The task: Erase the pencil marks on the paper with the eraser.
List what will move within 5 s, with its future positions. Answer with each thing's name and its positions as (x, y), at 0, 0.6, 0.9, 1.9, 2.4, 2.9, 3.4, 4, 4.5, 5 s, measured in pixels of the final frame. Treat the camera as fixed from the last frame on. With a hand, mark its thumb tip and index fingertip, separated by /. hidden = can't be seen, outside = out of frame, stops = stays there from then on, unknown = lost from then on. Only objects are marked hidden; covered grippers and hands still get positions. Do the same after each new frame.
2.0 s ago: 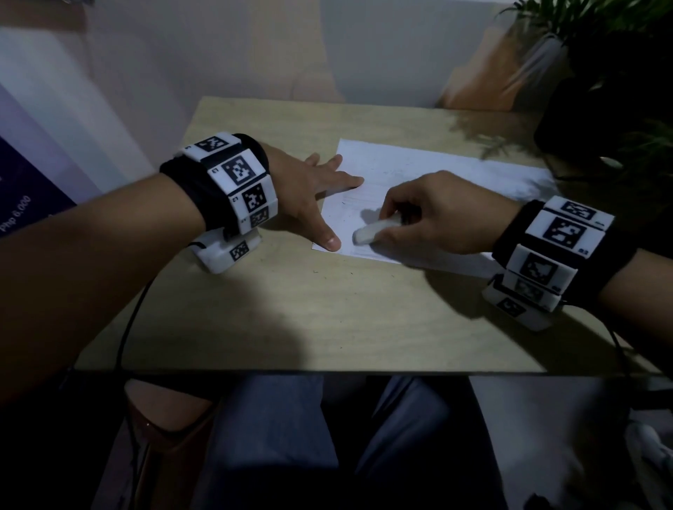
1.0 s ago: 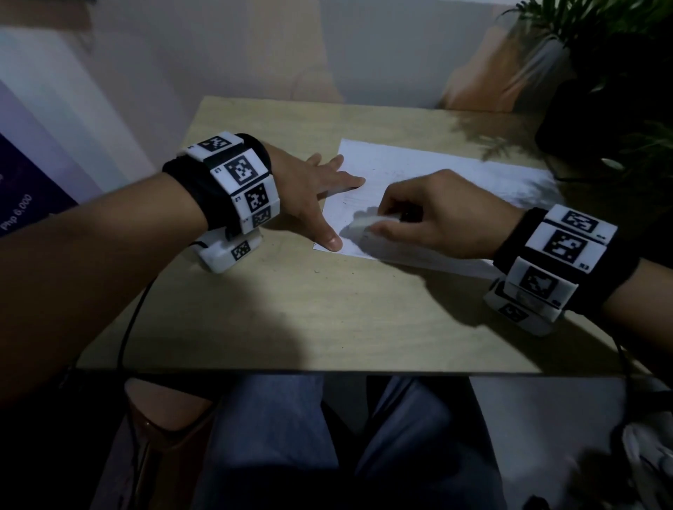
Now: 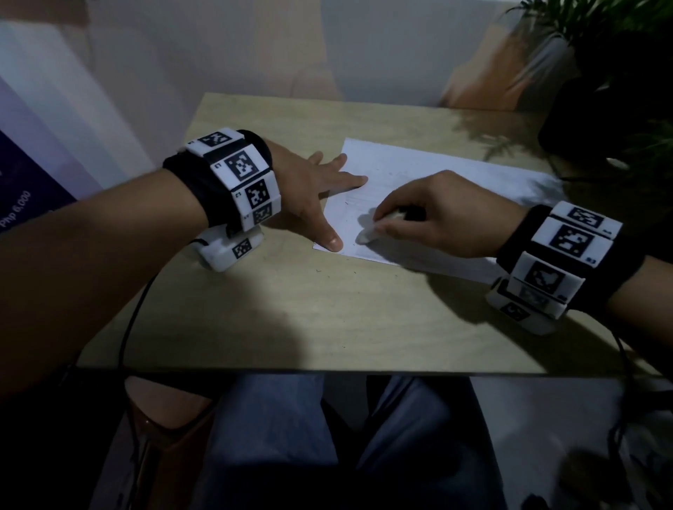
white eraser: (379, 227) (373, 244) (376, 238) (376, 230) (375, 237) (385, 216) (379, 231) (388, 217) (379, 238) (389, 216)
right hand: (375, 218)/(375, 220) (371, 238)/(369, 237) (372, 236)/(371, 233) (373, 222)/(374, 224) (373, 231)/(372, 230) (380, 207)/(381, 213) (376, 223)/(375, 224) (382, 206)/(386, 215) (377, 227)/(376, 230) (385, 208)/(389, 215)

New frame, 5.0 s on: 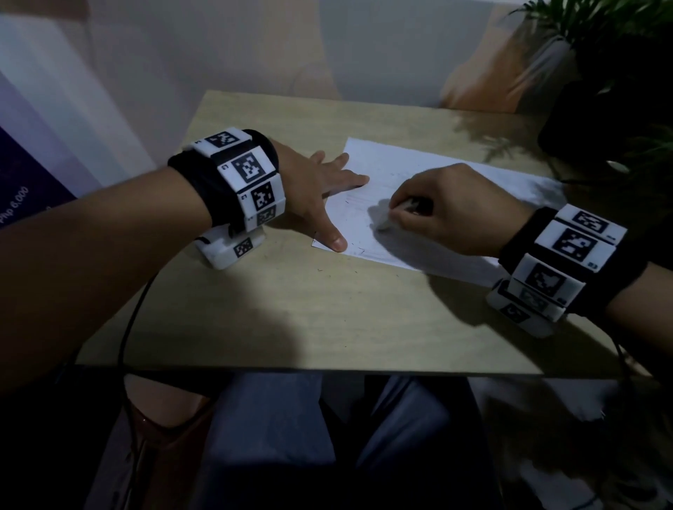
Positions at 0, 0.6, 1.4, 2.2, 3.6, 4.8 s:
white eraser: (391, 216) (385, 233) (393, 226) (370, 241) (390, 229) (398, 209)
right hand: (387, 208)/(391, 215) (383, 223)/(383, 225) (390, 218)/(392, 223) (368, 236)/(361, 232) (381, 231)/(379, 235) (403, 207)/(396, 190)

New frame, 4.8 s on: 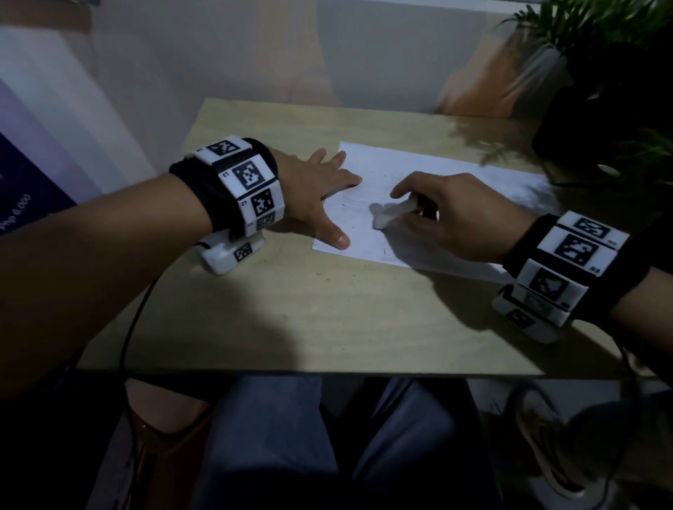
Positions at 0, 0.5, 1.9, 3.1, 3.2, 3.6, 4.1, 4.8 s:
white eraser: (394, 213) (394, 220) (378, 253) (395, 230) (368, 238) (379, 230) (386, 229) (384, 240)
left hand: (350, 244)/(354, 174) (343, 248)/(370, 187) stops
right hand: (399, 211)/(392, 195) (392, 216)/(395, 213) (375, 249)/(378, 243) (387, 230)/(381, 234) (376, 230)/(366, 231) (384, 223)/(377, 210) (386, 231)/(392, 225) (381, 243)/(386, 235)

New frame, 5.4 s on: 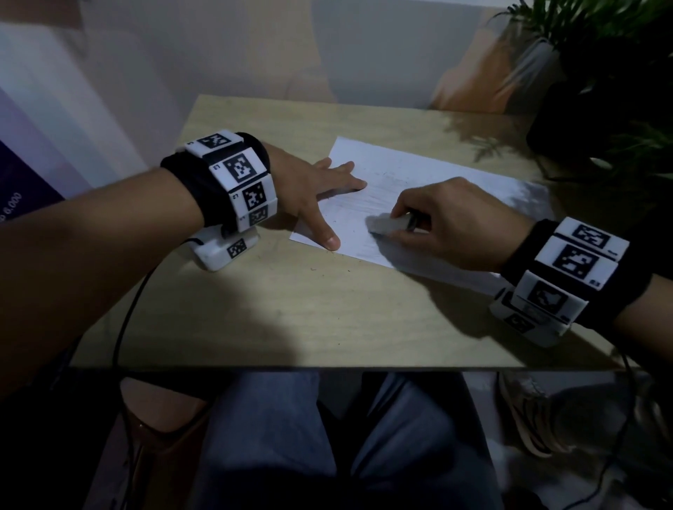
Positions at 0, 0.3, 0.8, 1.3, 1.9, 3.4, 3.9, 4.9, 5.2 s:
white eraser: (390, 224) (391, 223) (379, 249) (386, 223) (383, 225) (380, 248) (391, 226) stops
right hand: (382, 229)/(396, 223) (388, 228)/(396, 220) (379, 253)/(385, 244) (380, 228)/(395, 222) (374, 232)/(388, 224) (381, 250)/(383, 242) (389, 230)/(390, 219) (388, 227)/(389, 223) (392, 221)/(393, 219)

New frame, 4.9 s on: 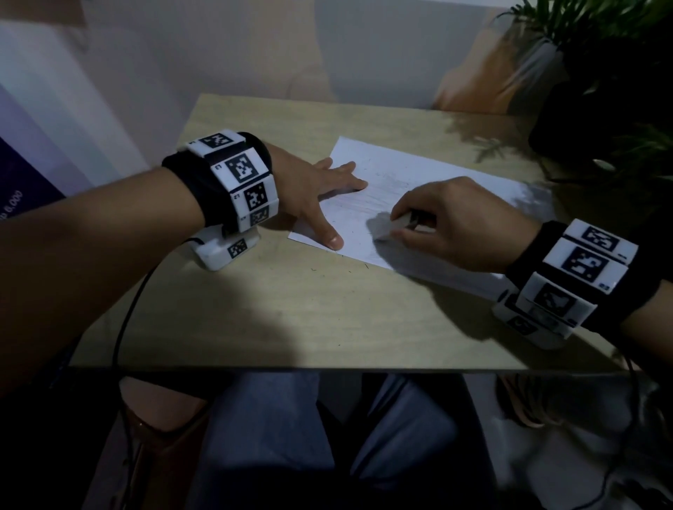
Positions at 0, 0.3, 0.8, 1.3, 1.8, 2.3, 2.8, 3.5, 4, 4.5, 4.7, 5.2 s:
white eraser: (392, 225) (393, 224) (384, 247) (386, 227) (390, 222) (391, 224) (383, 249) (386, 251) (396, 230) (388, 252) (397, 213) (389, 223)
right hand: (390, 228)/(391, 223) (394, 222)/(395, 220) (388, 242)/(383, 237) (383, 224)/(385, 220) (392, 223)/(390, 219) (390, 220)/(394, 221) (384, 241)/(384, 239) (384, 247)/(387, 242) (396, 225)/(401, 227) (388, 249)/(389, 245) (401, 211)/(398, 208) (393, 217)/(390, 213)

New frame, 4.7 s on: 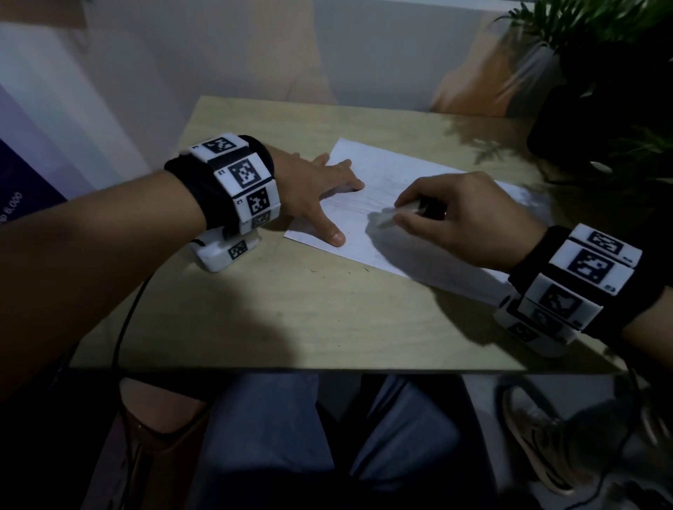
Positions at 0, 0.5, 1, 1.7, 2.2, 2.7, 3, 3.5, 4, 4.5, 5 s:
white eraser: (396, 215) (389, 224) (381, 233) (386, 226) (377, 239) (386, 234) (382, 248) (394, 230) (386, 251) (387, 246) (401, 231)
left hand: (346, 243)/(361, 183) (345, 238)/(365, 195) stops
right hand: (401, 213)/(397, 209) (392, 218)/(389, 215) (381, 232)/(386, 225) (382, 224)/(386, 224) (378, 234)/(372, 232) (376, 237)/(384, 231) (382, 244)/(380, 238) (388, 228)/(393, 226) (382, 247)/(387, 245) (380, 249)/(390, 244) (395, 231)/(404, 231)

